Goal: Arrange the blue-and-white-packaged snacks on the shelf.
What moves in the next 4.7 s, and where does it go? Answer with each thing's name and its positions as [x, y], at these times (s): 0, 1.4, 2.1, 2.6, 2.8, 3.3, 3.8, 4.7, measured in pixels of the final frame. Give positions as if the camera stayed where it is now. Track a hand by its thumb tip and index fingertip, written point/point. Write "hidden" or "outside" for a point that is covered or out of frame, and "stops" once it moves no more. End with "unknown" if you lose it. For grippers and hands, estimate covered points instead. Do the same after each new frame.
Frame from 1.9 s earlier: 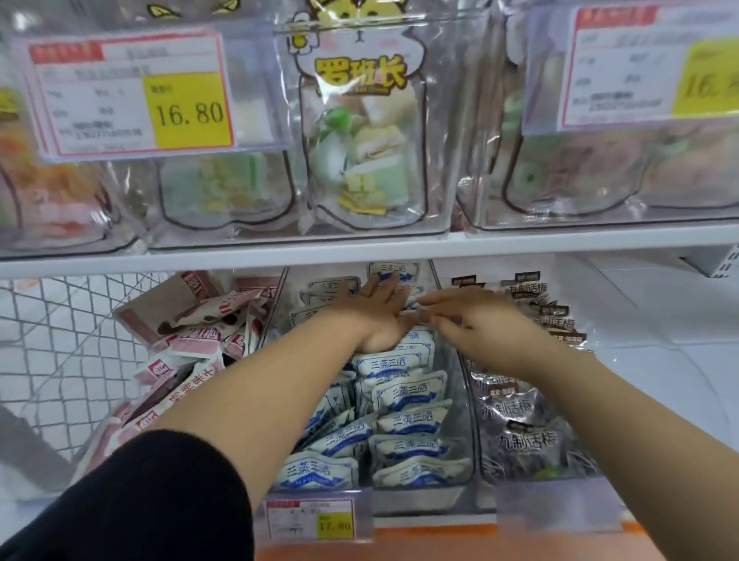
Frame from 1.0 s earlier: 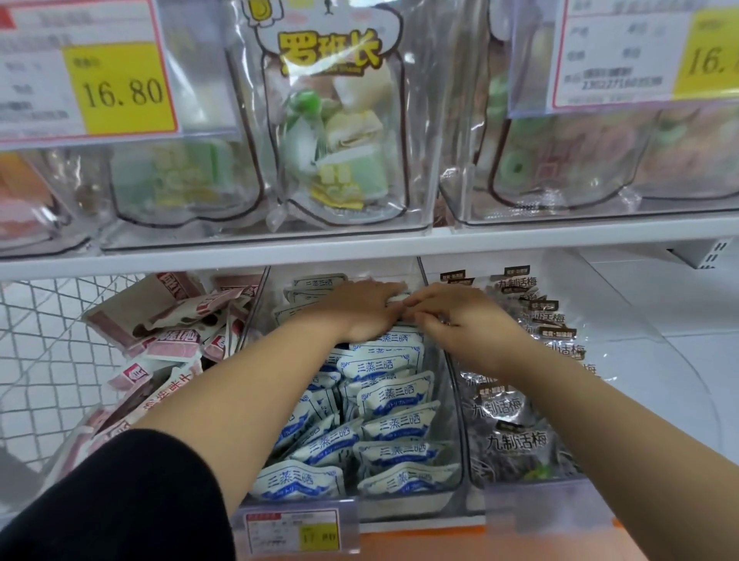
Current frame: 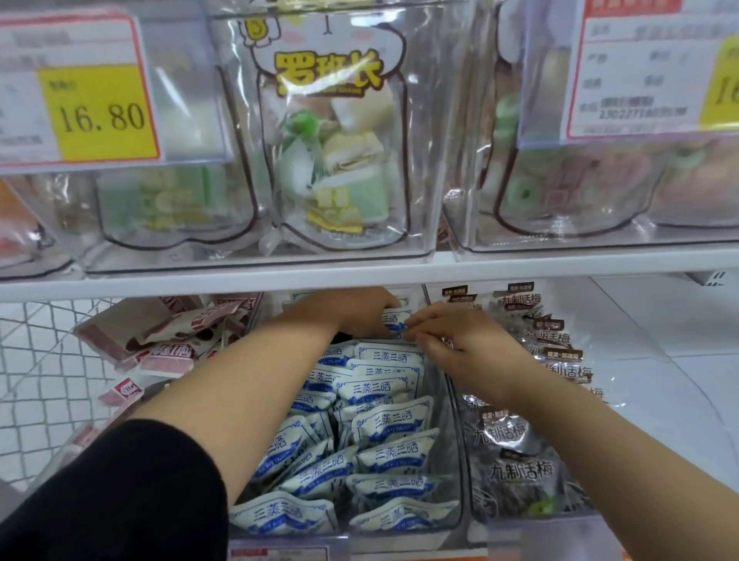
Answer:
left hand: [397, 330]/[399, 325] [368, 329]/[362, 292] [365, 381]/[376, 363] [394, 405]/[396, 375] [387, 406]/[381, 406] [396, 384]/[365, 393] [415, 394]/[416, 396] [240, 381]/[260, 365]
right hand: [415, 328]/[399, 332] [401, 373]/[383, 349] [401, 427]/[374, 421] [398, 430]/[371, 422] [397, 431]/[369, 423] [398, 427]/[371, 425] [392, 427]/[378, 436] [319, 369]/[330, 362]

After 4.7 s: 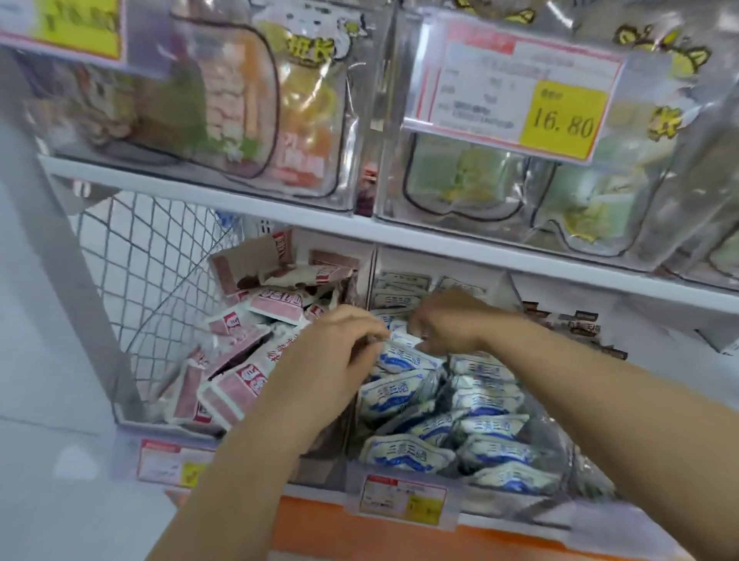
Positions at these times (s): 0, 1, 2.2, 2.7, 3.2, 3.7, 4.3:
left hand: [379, 339]/[392, 329] [371, 330]/[392, 316] [370, 325]/[393, 314] [371, 319]/[391, 309] [371, 321]/[392, 309] [373, 320]/[393, 309] [403, 381]/[400, 375]
right hand: [413, 345]/[433, 341] [398, 305]/[389, 301] [373, 301]/[388, 316] [393, 296]/[404, 296] [380, 295]/[400, 303] [378, 271]/[382, 264] [432, 416]/[412, 405]

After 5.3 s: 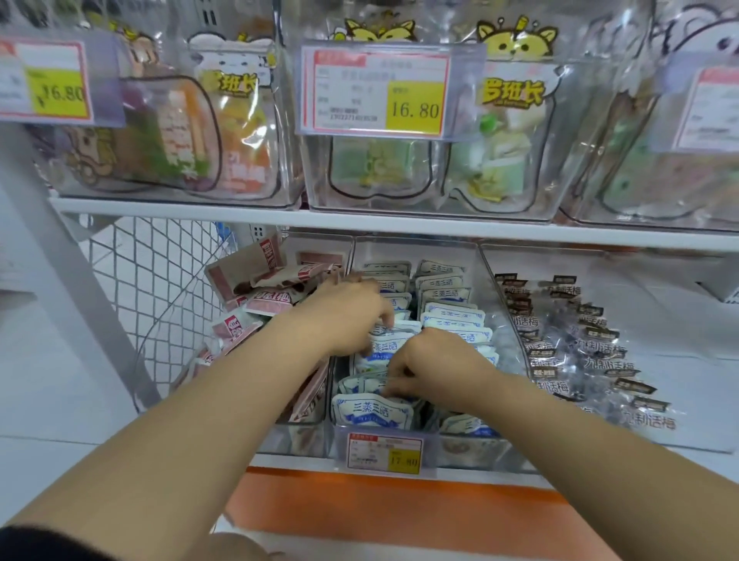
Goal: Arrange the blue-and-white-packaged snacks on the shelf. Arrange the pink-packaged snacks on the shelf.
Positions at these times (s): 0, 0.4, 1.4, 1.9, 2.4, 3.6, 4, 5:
pink-and-white snack packet: [274, 352] [274, 352] [274, 352] [274, 352] [274, 352] [274, 352] [280, 366] [168, 322]
blue-and-white snack packet: [381, 376] [381, 379] hidden hidden [401, 358] hidden hidden hidden
left hand: [377, 348]/[395, 321] [368, 403]/[373, 388] [448, 390]/[450, 374] [435, 351]/[429, 317] [415, 313]/[417, 317] [236, 337]/[254, 328] [223, 373]/[234, 347] [118, 319]/[116, 304]
right hand: [373, 384]/[401, 385] [379, 365]/[395, 371] [468, 398]/[458, 380] [472, 400]/[453, 363] [470, 386]/[452, 362] [334, 371]/[321, 358] [275, 368]/[245, 330] [253, 384]/[232, 345]

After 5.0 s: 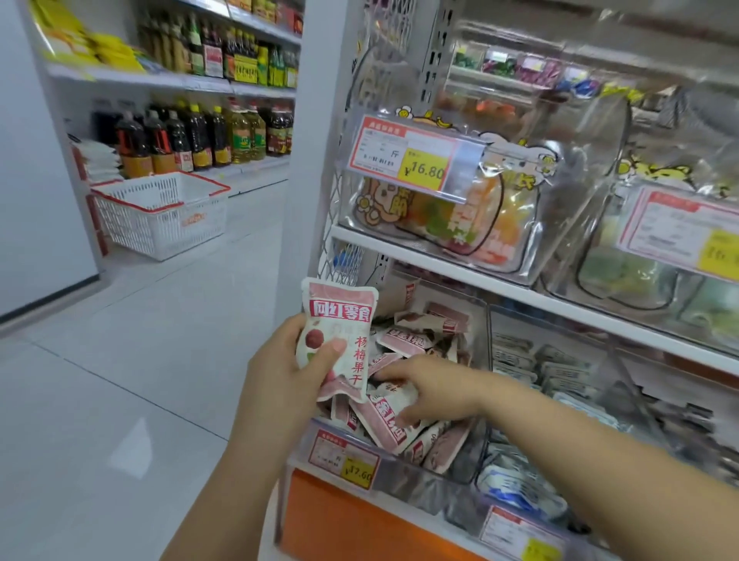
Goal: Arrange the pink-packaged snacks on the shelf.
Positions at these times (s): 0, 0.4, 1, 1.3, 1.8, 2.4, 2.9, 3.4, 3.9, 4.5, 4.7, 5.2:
pink-and-white snack packet: [337, 339] [332, 335] [356, 344] [350, 353] [357, 356] [332, 332] [337, 328] [344, 329] [343, 327] [343, 332] [345, 335] [319, 316]
pink-and-white snack packet: [390, 414] [424, 358] [389, 359] [377, 367] [380, 374] [360, 348] [363, 345] [370, 348] [369, 343] [367, 346] [370, 351] [347, 329]
pink-and-white snack packet: [448, 446] [448, 446] [448, 446] [445, 451] [467, 411] [432, 430] [425, 438] [419, 469] [411, 478] stops
pink-and-white snack packet: hidden hidden hidden hidden hidden hidden hidden [410, 402] [411, 413] [426, 410] [429, 403] [392, 409]
left hand: [340, 334]/[339, 320] [332, 334]/[333, 313] [395, 357]/[379, 329] [381, 365]/[367, 337] [379, 367]/[359, 326] [359, 346]/[342, 309] [363, 342]/[343, 303] [370, 346]/[352, 306] [365, 346]/[349, 305] [367, 347]/[346, 306] [368, 354]/[348, 310] [346, 332]/[325, 294]
right hand: [392, 420]/[371, 375] [423, 369]/[427, 349] [442, 371]/[439, 354] [455, 439]/[428, 427] [493, 369]/[495, 379] [430, 382]/[426, 385] [425, 403]/[437, 405] [424, 449]/[432, 449] [447, 444]/[438, 431] [453, 375]/[439, 390] [458, 367]/[450, 378] [423, 393]/[428, 398]

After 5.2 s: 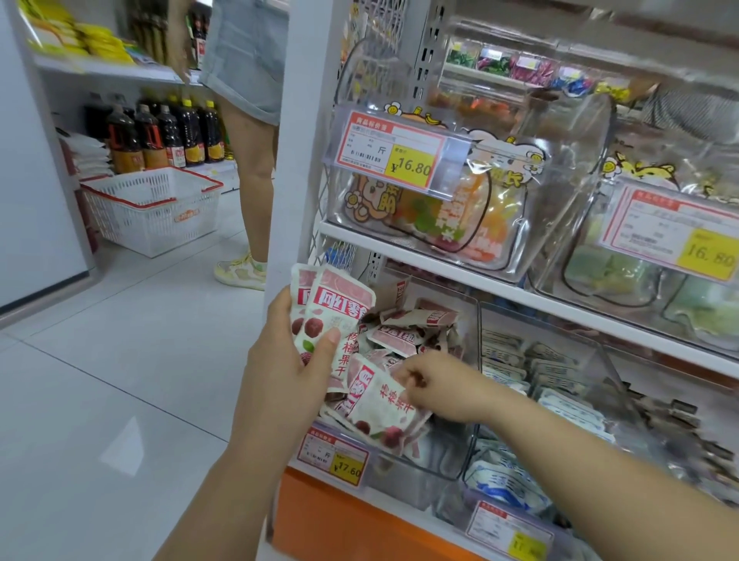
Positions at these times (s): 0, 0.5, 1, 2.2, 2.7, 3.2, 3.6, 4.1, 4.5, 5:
pink-and-white snack packet: [308, 312] [309, 311] [309, 309] [299, 299] [301, 306] [320, 307] [316, 306] [291, 296] stops
pink-and-white snack packet: [335, 325] [334, 325] [337, 322] [323, 315] [325, 324] [342, 321] [337, 322] [315, 315] stops
pink-and-white snack packet: [381, 405] [406, 439] [406, 439] [401, 444] stops
pink-and-white snack packet: hidden hidden [369, 413] [354, 399] [380, 389] [441, 331] [433, 302] [418, 301] stops
left hand: [335, 328]/[314, 290] [336, 332]/[315, 288] [334, 328]/[312, 283] [324, 324]/[294, 271] [325, 332]/[302, 281] [343, 333]/[319, 280] [343, 330]/[318, 276] [317, 325]/[291, 274] [325, 323]/[294, 270] [324, 320]/[292, 270]
right hand: [413, 389]/[417, 394] [369, 418]/[357, 377] [408, 451]/[394, 422] [329, 396]/[351, 397] [397, 374]/[381, 359] [457, 353]/[446, 315] [422, 334]/[426, 325] [336, 375]/[323, 358] [319, 415]/[334, 375] [332, 418]/[326, 400]

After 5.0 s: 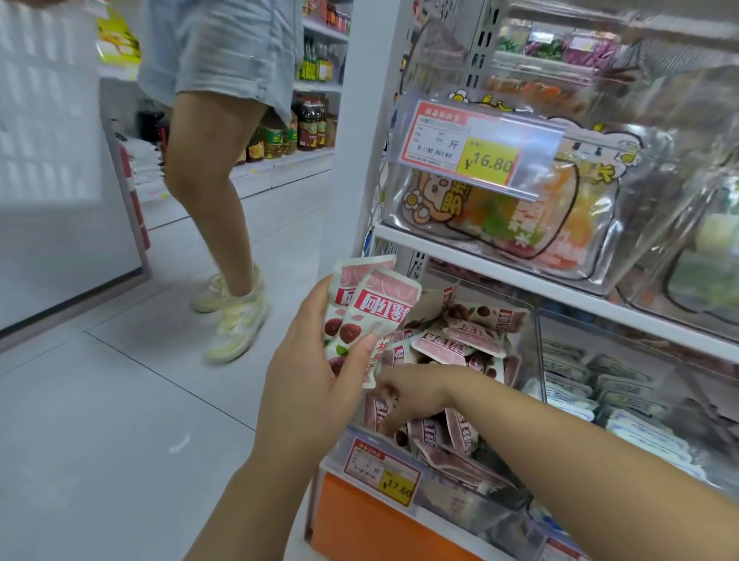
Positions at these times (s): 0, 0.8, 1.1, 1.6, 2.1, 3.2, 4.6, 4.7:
pink-and-white snack packet: [348, 307] [348, 305] [363, 309] [351, 306] [342, 306] [340, 301] [375, 340] [380, 343]
pink-and-white snack packet: [373, 324] [372, 325] [387, 332] [375, 328] [367, 326] [367, 321] [391, 362] [397, 366]
pink-and-white snack packet: [385, 411] [438, 370] [529, 333] [501, 323] [514, 329] stops
pink-and-white snack packet: hidden hidden [419, 397] [419, 397] [404, 376] [387, 406] [403, 427] [403, 427]
left hand: [380, 331]/[345, 275] [377, 335]/[344, 274] [397, 339]/[360, 279] [386, 340]/[351, 278] [375, 336]/[350, 279] [370, 335]/[340, 274] [395, 373]/[381, 318] [400, 377]/[383, 321]
right hand: [378, 429]/[372, 408] [447, 362]/[475, 370] [524, 349]/[548, 358] [494, 327]/[499, 312] [429, 367]/[416, 370] [379, 406]/[364, 383] [434, 339]/[427, 317] [425, 378]/[412, 317]

